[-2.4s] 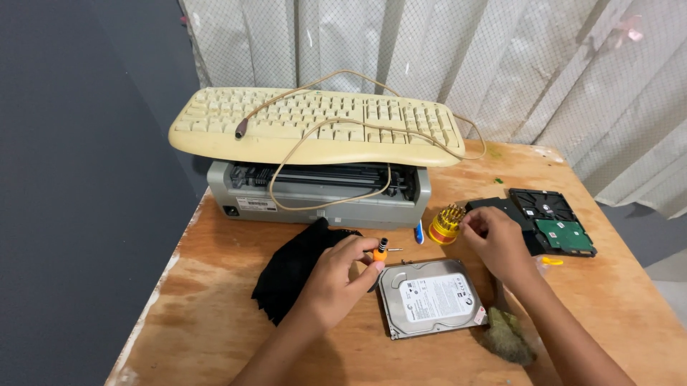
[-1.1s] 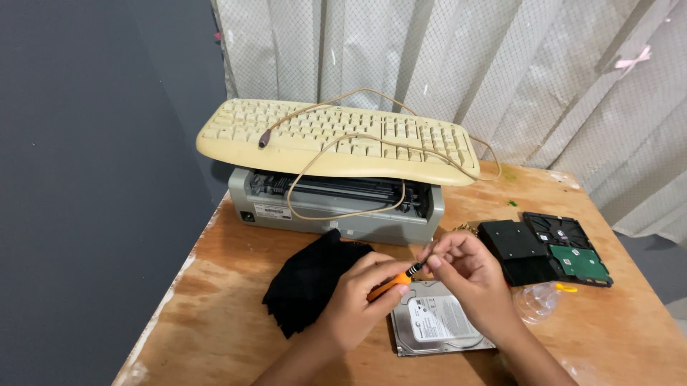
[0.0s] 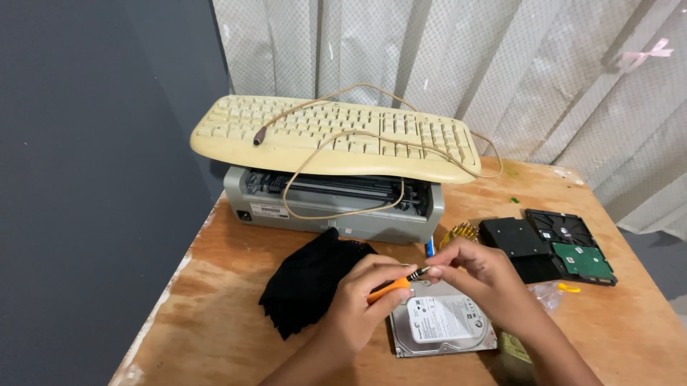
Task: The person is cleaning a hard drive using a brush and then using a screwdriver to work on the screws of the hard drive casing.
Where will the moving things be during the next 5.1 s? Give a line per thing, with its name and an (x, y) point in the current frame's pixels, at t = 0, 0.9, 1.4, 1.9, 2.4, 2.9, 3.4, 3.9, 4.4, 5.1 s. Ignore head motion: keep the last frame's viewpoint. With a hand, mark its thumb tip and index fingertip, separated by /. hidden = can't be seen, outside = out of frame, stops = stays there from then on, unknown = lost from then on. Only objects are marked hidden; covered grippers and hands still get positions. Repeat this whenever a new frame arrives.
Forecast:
orange and black screwdriver: (395, 285) (498, 311) outside outside outside outside outside outside (462, 385) (461, 384)
metal screwdriver bit: (426, 269) (460, 283) (432, 362) (433, 360) (435, 359) (434, 358) stops
left hand: (407, 290)/(413, 267) (429, 361)/(431, 288) (418, 366)/(420, 282) (423, 365)/(420, 278) (423, 366)/(420, 278) (423, 367)/(420, 276) (421, 363)/(417, 281) (421, 363)/(416, 284) stops
right hand: (434, 272)/(432, 269) (493, 320)/(491, 297) outside/(459, 381) outside/(456, 381) outside/(461, 385) outside/(461, 380) outside/(453, 370) (455, 385)/(449, 361) outside/(446, 360) (452, 385)/(445, 356)

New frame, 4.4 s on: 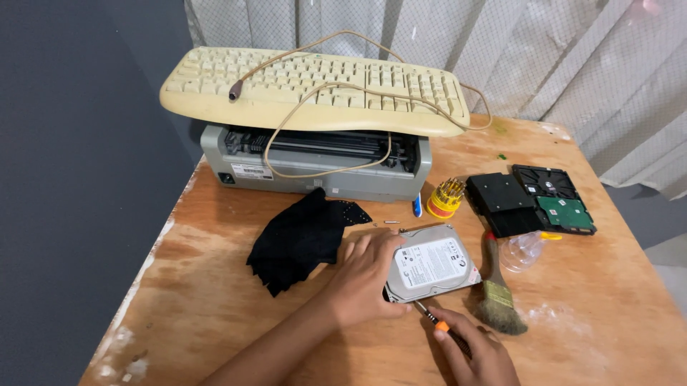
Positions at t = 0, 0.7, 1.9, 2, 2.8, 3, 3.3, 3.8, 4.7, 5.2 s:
orange and black screwdriver: (447, 331) (446, 330) (445, 334) (443, 332) (436, 331) (441, 329) (431, 331) (448, 332) (452, 318) (443, 309)
metal screwdriver bit: (421, 306) (420, 304) (421, 308) (420, 308) (417, 307) (416, 305) (404, 313) (425, 309) (428, 312) hidden
left hand: (406, 312)/(402, 242) (406, 311)/(400, 242) (411, 314)/(403, 242) (410, 318)/(403, 243) (394, 321)/(399, 250) (395, 320)/(398, 253) (394, 323)/(399, 253) (384, 306)/(396, 238) (393, 305)/(402, 245) (410, 323)/(406, 245)
right hand: (437, 334)/(431, 310) (437, 331)/(431, 306) (439, 334)/(434, 315) (440, 336)/(434, 310) (431, 329)/(431, 310) (433, 330)/(426, 306) (424, 332)/(415, 317) (442, 334)/(438, 317) (425, 324)/(446, 310) (429, 313)/(440, 305)

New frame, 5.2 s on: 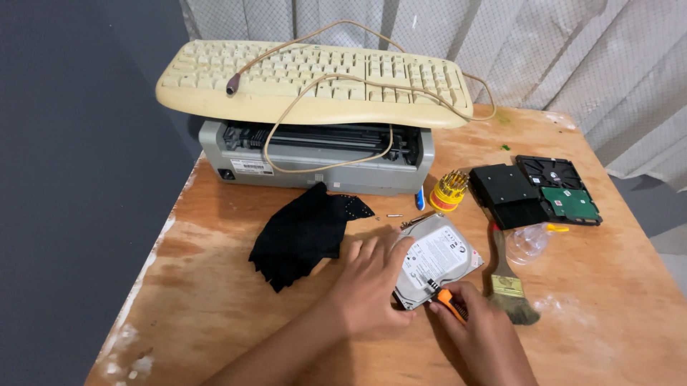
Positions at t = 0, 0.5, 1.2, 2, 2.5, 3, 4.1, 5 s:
orange and black screwdriver: (449, 302) (442, 309) (455, 258) (454, 236) (454, 241) (452, 251) (449, 238) (459, 241)
metal screwdriver bit: hidden hidden hidden (417, 219) (418, 228) hidden hidden (421, 234)
left hand: (415, 317)/(410, 238) (414, 322)/(406, 236) (432, 254)/(428, 241) (412, 216)/(399, 208) (417, 226)/(423, 220) (420, 244)/(408, 251) (412, 244)/(404, 243) (417, 234)/(418, 232)
right hand: (434, 307)/(445, 299) (440, 307)/(444, 308) (439, 263)/(438, 244) (447, 243)/(448, 224) (445, 253)/(444, 231) (448, 257)/(440, 245) (468, 238)/(458, 234) (471, 247)/(458, 234)

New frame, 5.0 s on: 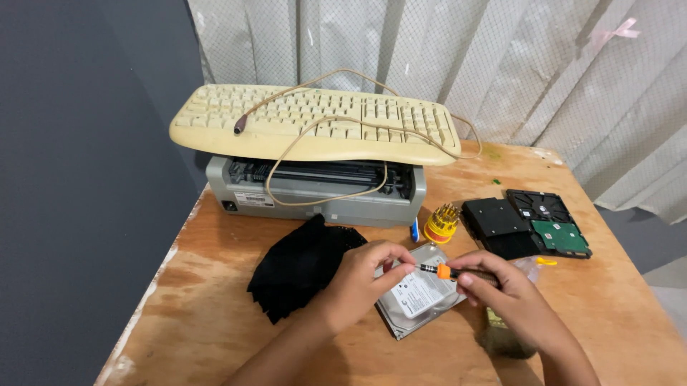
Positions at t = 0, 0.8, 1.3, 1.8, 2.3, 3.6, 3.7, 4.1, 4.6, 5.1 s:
orange and black screwdriver: (452, 273) (447, 278) (548, 287) (525, 323) (517, 317) (489, 311) (489, 310) (483, 282) (509, 288) (489, 288)
silver hard drive with white label: (419, 293) (419, 293) (425, 288) (431, 284) (428, 283) (425, 288) (425, 287) (420, 276) stops
metal screwdriver bit: (415, 266) (480, 262) (519, 259) (486, 292) (480, 288) hidden hidden hidden (479, 274) (462, 278)
left hand: (411, 267)/(411, 264) (412, 271)/(405, 284) (412, 341)/(417, 259) (409, 327)/(406, 249) (409, 325)/(406, 249) (408, 340)/(409, 267) (408, 336)/(408, 266) (395, 321)/(407, 267) (377, 301)/(402, 269) (375, 303)/(405, 271)
right hand: (463, 279)/(451, 267) (450, 285)/(445, 277) (555, 298)/(547, 278) (519, 322)/(521, 313) (509, 319)/(513, 307) (487, 328)/(477, 287) (489, 327)/(475, 285) (483, 295)/(463, 267) (494, 294)/(481, 280) (474, 301)/(468, 282)

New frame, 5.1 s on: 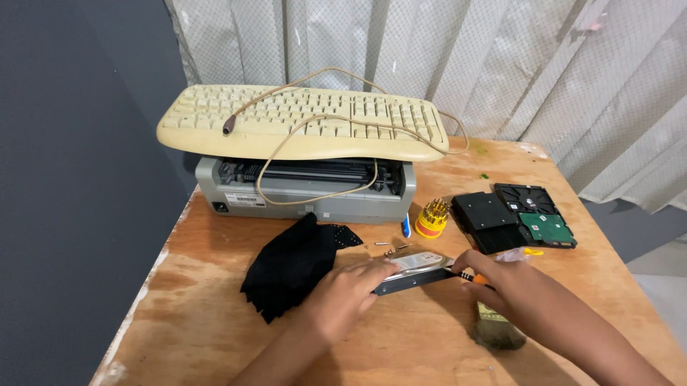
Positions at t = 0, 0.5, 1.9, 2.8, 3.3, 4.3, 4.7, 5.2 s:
orange and black screwdriver: (480, 280) (464, 271) (482, 265) (485, 293) (458, 335) (449, 343) stops
silver hard drive with white label: (411, 271) (409, 270) (411, 267) (413, 277) (413, 284) stops
metal screwdriver bit: (453, 271) hidden (455, 260) (462, 280) (431, 317) (425, 322) stops
left hand: (369, 299)/(397, 266) (374, 292)/(400, 264) (373, 291)/(399, 261) (389, 299)/(409, 284) (407, 334)/(413, 291) (407, 343)/(417, 301) (410, 343)/(394, 257) (406, 339)/(393, 259)
right hand: (466, 293)/(460, 274) (467, 281)/(460, 271) (475, 274)/(462, 267) (474, 305)/(470, 286) (439, 336)/(433, 325) (436, 343)/(429, 321) stops

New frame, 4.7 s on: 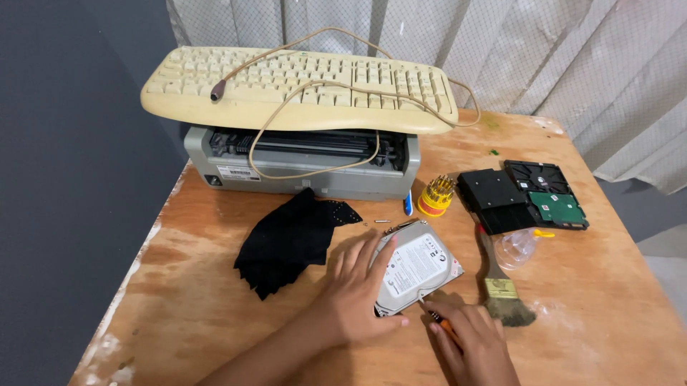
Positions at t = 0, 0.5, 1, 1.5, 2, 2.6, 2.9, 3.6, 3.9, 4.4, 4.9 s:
orange and black screwdriver: (445, 326) (447, 328) (437, 322) (442, 323) (446, 324) (441, 317) (439, 318) (436, 306) (434, 301) (444, 308) (436, 305)
left hand: (407, 324)/(394, 236) (404, 320)/(393, 239) (405, 320)/(391, 238) (400, 321)/(391, 246) (400, 328)/(382, 237) (394, 323)/(382, 245) (391, 323)/(381, 251) (395, 321)/(378, 258) (397, 320)/(377, 260) (400, 320)/(375, 257) (395, 320)/(378, 264)
right hand: (433, 327)/(429, 306) (433, 328)/(432, 306) (432, 326)/(428, 304) (429, 322)/(428, 303) (428, 329)/(434, 299) (440, 324)/(437, 299) (437, 323)/(434, 292) (435, 313)/(425, 280) (436, 313)/(430, 281) (438, 308)/(431, 292) (431, 317)/(425, 285)

